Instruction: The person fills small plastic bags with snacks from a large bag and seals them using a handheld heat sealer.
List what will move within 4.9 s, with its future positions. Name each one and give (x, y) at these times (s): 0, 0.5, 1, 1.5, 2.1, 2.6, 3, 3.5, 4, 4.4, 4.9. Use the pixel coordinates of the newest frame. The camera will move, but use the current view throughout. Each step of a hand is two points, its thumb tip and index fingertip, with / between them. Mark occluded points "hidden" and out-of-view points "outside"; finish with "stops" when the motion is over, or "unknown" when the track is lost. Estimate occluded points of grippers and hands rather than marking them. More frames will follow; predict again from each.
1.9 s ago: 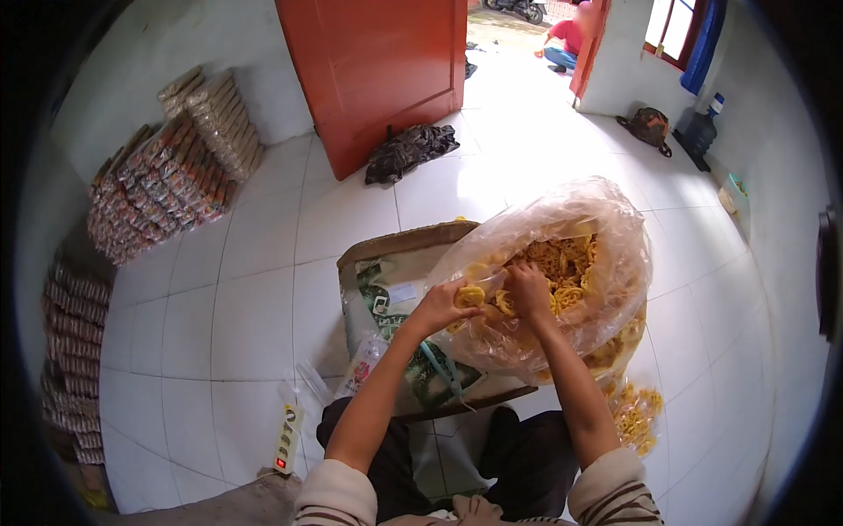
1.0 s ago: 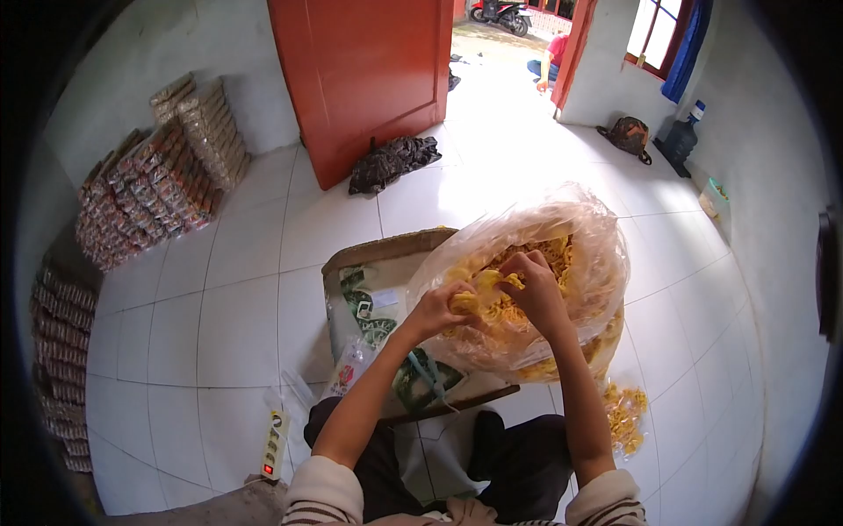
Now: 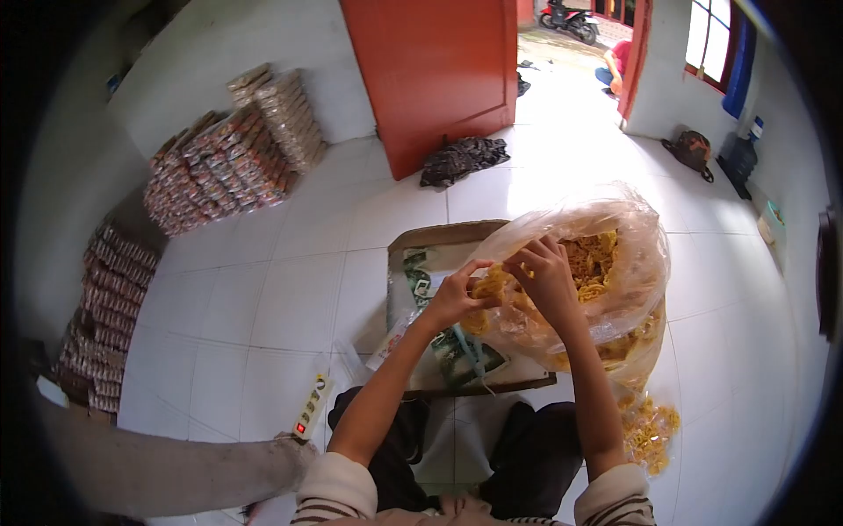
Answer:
small clear bag of yellow snacks: (483, 292) (450, 299) (452, 323) (449, 321) (458, 318) (456, 307) (444, 304) (444, 303) (447, 310) (439, 297) (439, 303)
left hand: (499, 306)/(490, 266) (468, 311)/(461, 279) (472, 308)/(472, 283) (468, 307)/(471, 289) (458, 286)/(473, 281) (450, 279)/(457, 279) (430, 274)/(442, 282) (424, 275)/(431, 277) (436, 271)/(447, 273) (428, 269)/(435, 274) (431, 274)/(431, 279)
right hand: (512, 266)/(514, 263) (472, 274)/(474, 268) (476, 288)/(477, 285) (468, 289)/(471, 284) (478, 280)/(479, 275) (461, 289)/(469, 282) (460, 289)/(467, 282) (451, 288)/(458, 280) (462, 278)/(467, 280) (459, 277)/(465, 269) (455, 308)/(457, 299)

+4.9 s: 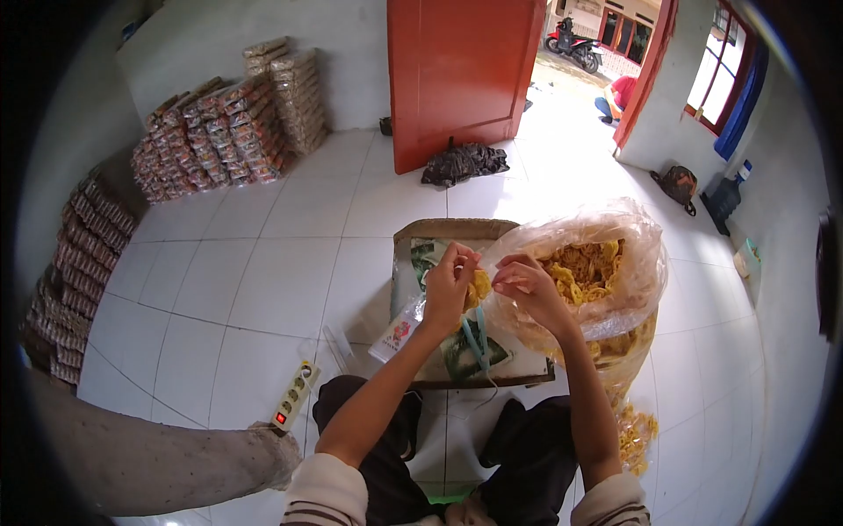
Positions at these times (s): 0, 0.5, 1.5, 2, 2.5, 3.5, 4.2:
small clear bag of yellow snacks: (479, 283) (477, 281) (460, 280) (436, 277) (430, 270) (468, 285) (466, 287)
light blue handheld heat sealer: (477, 342) (477, 342) (477, 342) (468, 329) (470, 322) (502, 303) (502, 304)
left hand: (476, 253)/(471, 259) (474, 254)/(463, 256) (448, 248)/(443, 252) (425, 248)/(418, 251) (419, 244)/(412, 245) (464, 256)/(457, 258) (486, 284)/(477, 252)
right hand: (496, 288)/(498, 280) (500, 264)/(505, 257) (476, 269)/(482, 270) (476, 322)/(481, 320) (464, 335)/(489, 319) (499, 333)/(513, 299) (499, 328)/(510, 298)

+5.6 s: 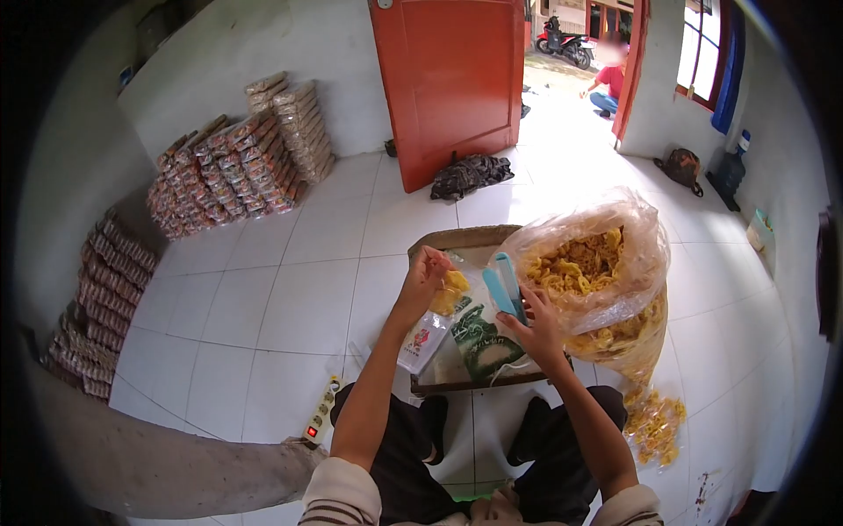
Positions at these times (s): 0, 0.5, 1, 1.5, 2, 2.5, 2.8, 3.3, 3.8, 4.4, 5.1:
small clear bag of yellow snacks: (450, 288) (440, 290) (452, 289) (491, 315) (496, 314) (472, 300) (468, 298) (444, 289) (433, 283) (458, 297) (458, 301)
light blue handheld heat sealer: (506, 289) (489, 326) (487, 342) (493, 347) (493, 347) (493, 347) (493, 347) (485, 335) (484, 316) (492, 303) (490, 302)
left hand: (446, 260)/(444, 263) (434, 260)/(429, 263) (450, 259)/(443, 263) (470, 273)/(483, 278) (486, 280)/(491, 284) (466, 269)/(467, 271) (463, 270)/(460, 272) (438, 263)/(434, 263) (424, 252)/(423, 253) (459, 271)/(455, 271) (464, 278)/(459, 270)
right hand: (498, 317)/(516, 289) (481, 344)/(498, 328) (476, 331)/(489, 324) (504, 292)/(501, 287) (506, 298)/(501, 294) (494, 288)/(498, 284) (494, 291)/(494, 290) (487, 348)/(513, 332) (481, 325)/(488, 308) (497, 332)/(503, 298) (498, 324)/(503, 301)

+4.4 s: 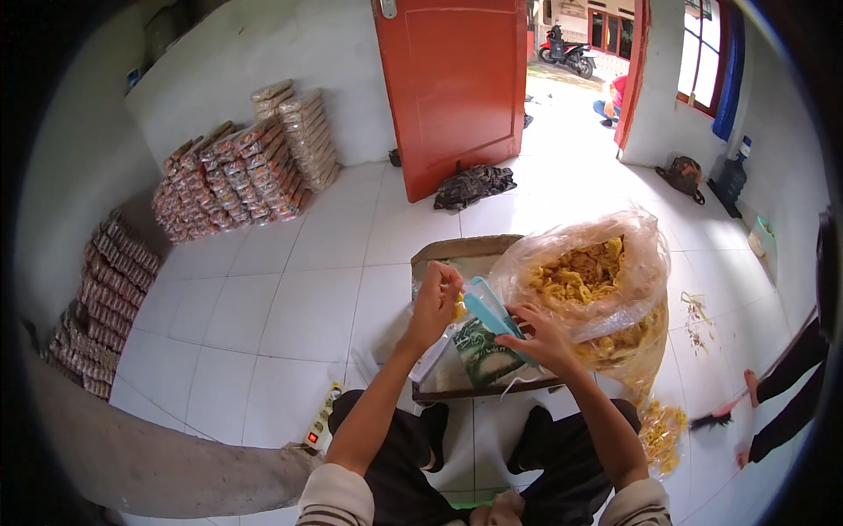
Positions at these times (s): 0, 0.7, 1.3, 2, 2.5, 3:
small clear bag of yellow snacks: (460, 305) (460, 309) (460, 319) (459, 316) (425, 310) (439, 307)
light blue handheld heat sealer: (493, 312) (491, 310) (496, 313) (494, 313) (475, 330) (486, 329)
left hand: (461, 280)/(457, 280) (465, 287)/(461, 279) (478, 309)/(474, 297) (467, 286)/(464, 282) (414, 274)/(414, 279) (421, 271)/(425, 274)
right hand: (498, 340)/(505, 307) (499, 331)/(504, 310) (503, 335)/(510, 310) (500, 334)/(508, 309) (478, 349)/(490, 328) (484, 337)/(506, 325)

